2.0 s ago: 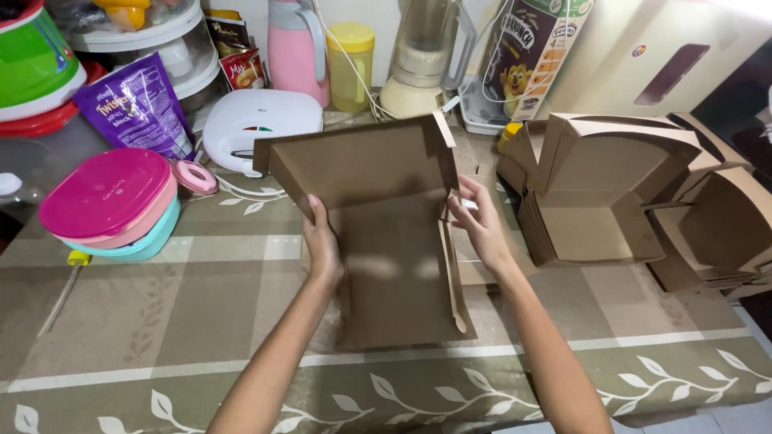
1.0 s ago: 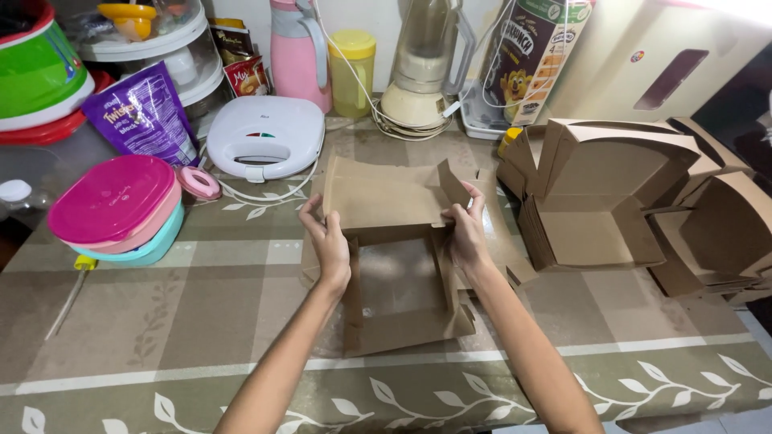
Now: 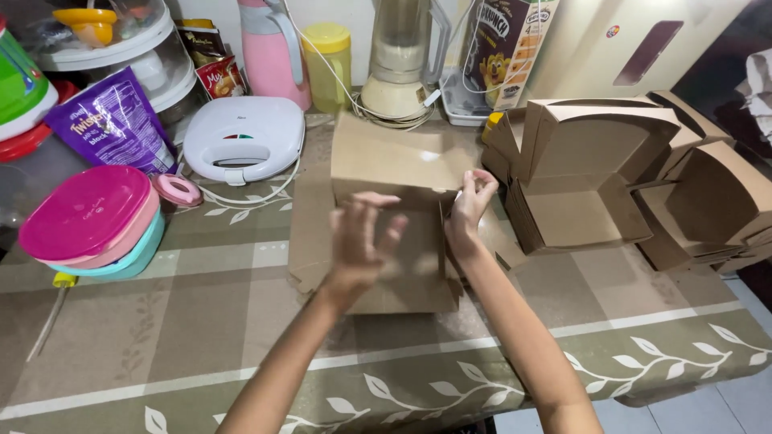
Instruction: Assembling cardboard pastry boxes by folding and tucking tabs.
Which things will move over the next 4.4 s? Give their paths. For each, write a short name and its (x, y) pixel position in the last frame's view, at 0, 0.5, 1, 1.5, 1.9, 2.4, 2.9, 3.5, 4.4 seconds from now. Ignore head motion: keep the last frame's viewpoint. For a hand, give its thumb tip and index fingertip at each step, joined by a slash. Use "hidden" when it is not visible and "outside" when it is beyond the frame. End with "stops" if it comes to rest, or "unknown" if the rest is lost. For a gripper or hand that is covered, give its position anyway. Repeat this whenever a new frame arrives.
brown cardboard pastry box: (401, 211) (385, 230) (392, 166) (382, 174) (385, 174) (388, 182) (383, 175) stops
left hand: (405, 225)/(393, 201) (445, 341)/(435, 284) (372, 253)/(384, 251) (386, 219)/(385, 205) (399, 211)/(401, 206) (402, 201)/(404, 192) (401, 198)/(405, 189) (404, 198)/(404, 186) (410, 202)/(412, 191)
right hand: (467, 174)/(477, 175) (439, 204)/(456, 176) (468, 184)/(487, 166) (417, 210)/(435, 194) (420, 207)/(429, 198) (431, 197)/(434, 181) (430, 203)/(417, 194) (432, 204)/(414, 195) (432, 205)/(424, 201)

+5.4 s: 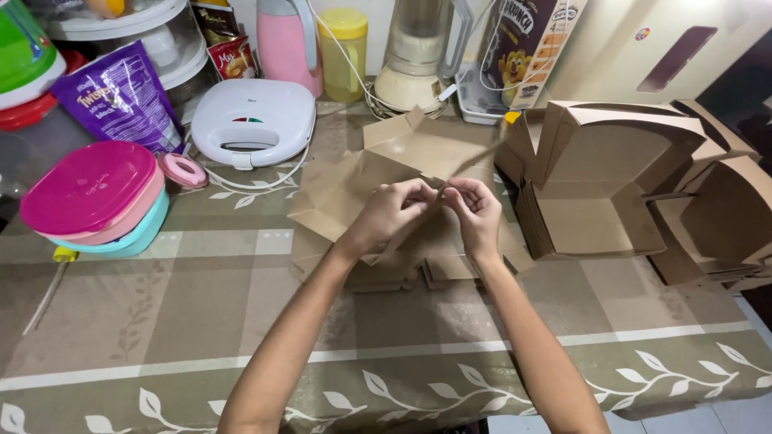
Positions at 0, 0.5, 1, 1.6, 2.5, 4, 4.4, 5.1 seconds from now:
brown cardboard pastry box: (392, 172) (397, 164) (398, 163) (371, 150) (376, 150) (374, 161) (366, 155) (368, 150)
left hand: (429, 208)/(437, 201) (428, 196)/(439, 181) (426, 186)/(431, 177) (421, 178)/(411, 168) (431, 187)/(421, 179) (426, 199)/(420, 193) (422, 183)/(415, 179) (425, 190)/(423, 187)
right hand: (448, 189)/(451, 181) (437, 193)/(454, 187) (406, 219)/(406, 219) (444, 193)/(440, 200) (436, 201)/(440, 208) (422, 216)/(425, 222) (427, 209)/(429, 196) (415, 216)/(418, 205)

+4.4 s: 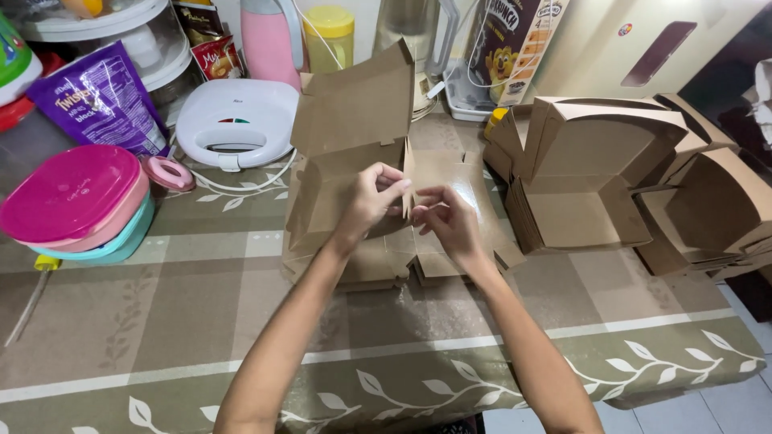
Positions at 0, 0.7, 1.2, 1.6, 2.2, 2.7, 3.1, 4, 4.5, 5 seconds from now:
brown cardboard pastry box: (353, 157) (355, 152) (360, 163) (355, 169) (361, 178) (361, 189) (370, 171) (368, 170) (364, 181) (363, 181)
left hand: (411, 184)/(403, 179) (413, 190)/(412, 188) (399, 226)/(404, 225) (420, 232)/(417, 225) (356, 248)/(374, 223) (409, 229)/(406, 221) (403, 193)/(407, 187) (408, 188)/(410, 189) (415, 192)/(419, 195) (409, 191)/(414, 195)
right hand: (416, 210)/(418, 196) (404, 217)/(407, 205) (422, 203)/(412, 193) (425, 207)/(419, 200) (452, 187)/(445, 179) (420, 219)/(419, 208) (438, 196)/(435, 195) (437, 197)/(427, 194) (439, 195)/(427, 195) (445, 196)/(427, 199)

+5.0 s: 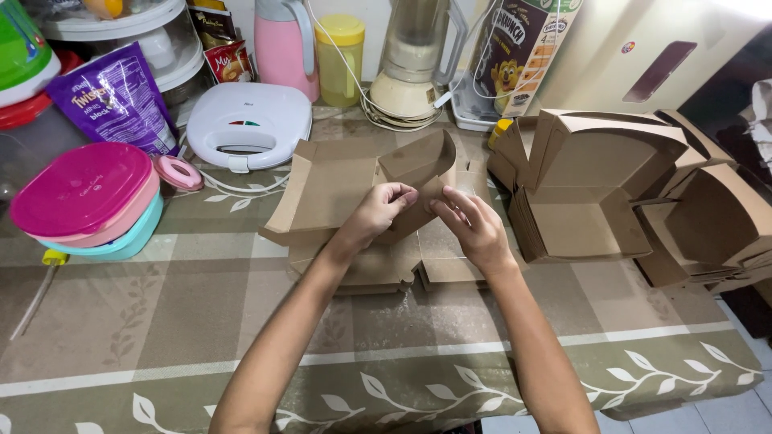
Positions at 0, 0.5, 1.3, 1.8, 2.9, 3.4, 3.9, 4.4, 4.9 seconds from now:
left hand: (415, 195)/(420, 200) (416, 195)/(419, 198) (416, 200)/(414, 198) (419, 202)/(416, 200) (407, 186)/(402, 181) (405, 192)/(402, 188) (407, 196)/(404, 192) (409, 197)/(404, 192) (420, 232)/(422, 196)
right hand: (452, 202)/(435, 204) (450, 204)/(429, 207) (443, 203)/(438, 206) (444, 203)/(436, 200) (418, 211)/(427, 195) (420, 209)/(429, 213) (421, 210)/(430, 214) (425, 207)/(429, 210) (443, 210)/(448, 198)

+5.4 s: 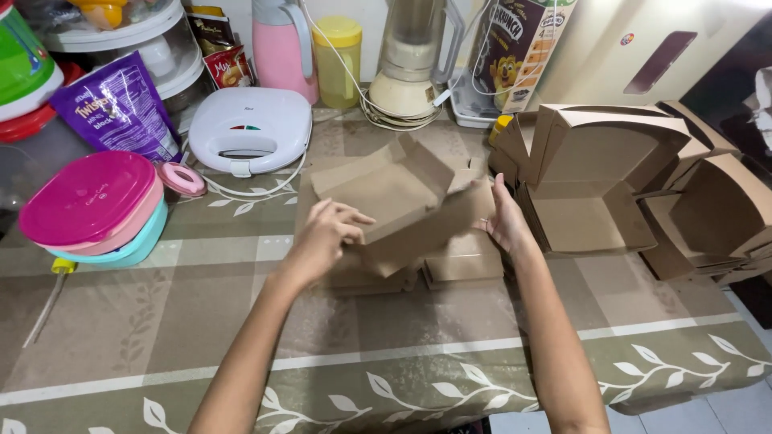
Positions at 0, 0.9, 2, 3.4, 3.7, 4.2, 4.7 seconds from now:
brown cardboard pastry box: (398, 207) (376, 198) (355, 173) (345, 184) (346, 183) (354, 185) (357, 188)
left hand: (341, 254)/(356, 251) (264, 216)/(281, 166) (396, 259)/(408, 229) (387, 253)/(378, 265) stops
right hand: (499, 171)/(471, 180) (397, 249)/(392, 226) (423, 224)/(425, 221) (404, 236)/(392, 236) (399, 236)/(389, 238) (401, 239)/(396, 240) (401, 240)/(397, 241)

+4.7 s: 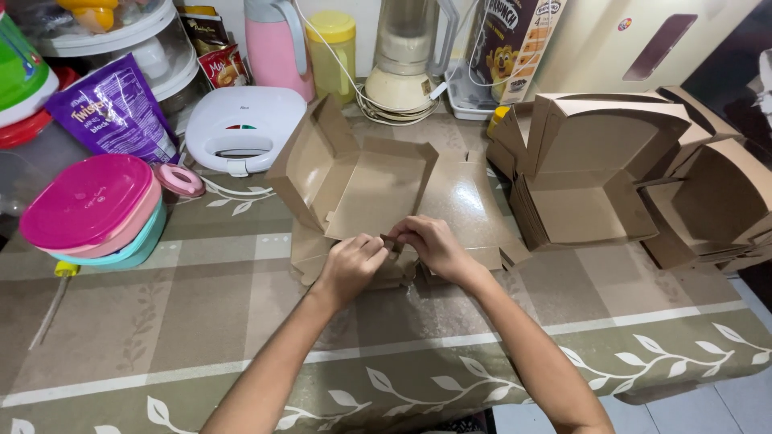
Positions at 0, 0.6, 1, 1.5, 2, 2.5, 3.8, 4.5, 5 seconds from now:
brown cardboard pastry box: (352, 183) (352, 185) (349, 186) (348, 188) (399, 195) (377, 185) (371, 183) stops
left hand: (384, 244)/(377, 259) (381, 244)/(375, 258) (383, 265)/(381, 244) (393, 262)/(381, 251) (389, 268)/(382, 254) (367, 256)/(357, 214) (360, 247)/(372, 245) (363, 246)/(373, 240) (369, 248)/(375, 242)
right hand: (397, 235)/(393, 236) (392, 243)/(386, 245) (389, 241)/(393, 241) (387, 248)/(387, 245) (402, 251)/(394, 253) (414, 230)/(417, 226) (385, 251)/(390, 257) stops

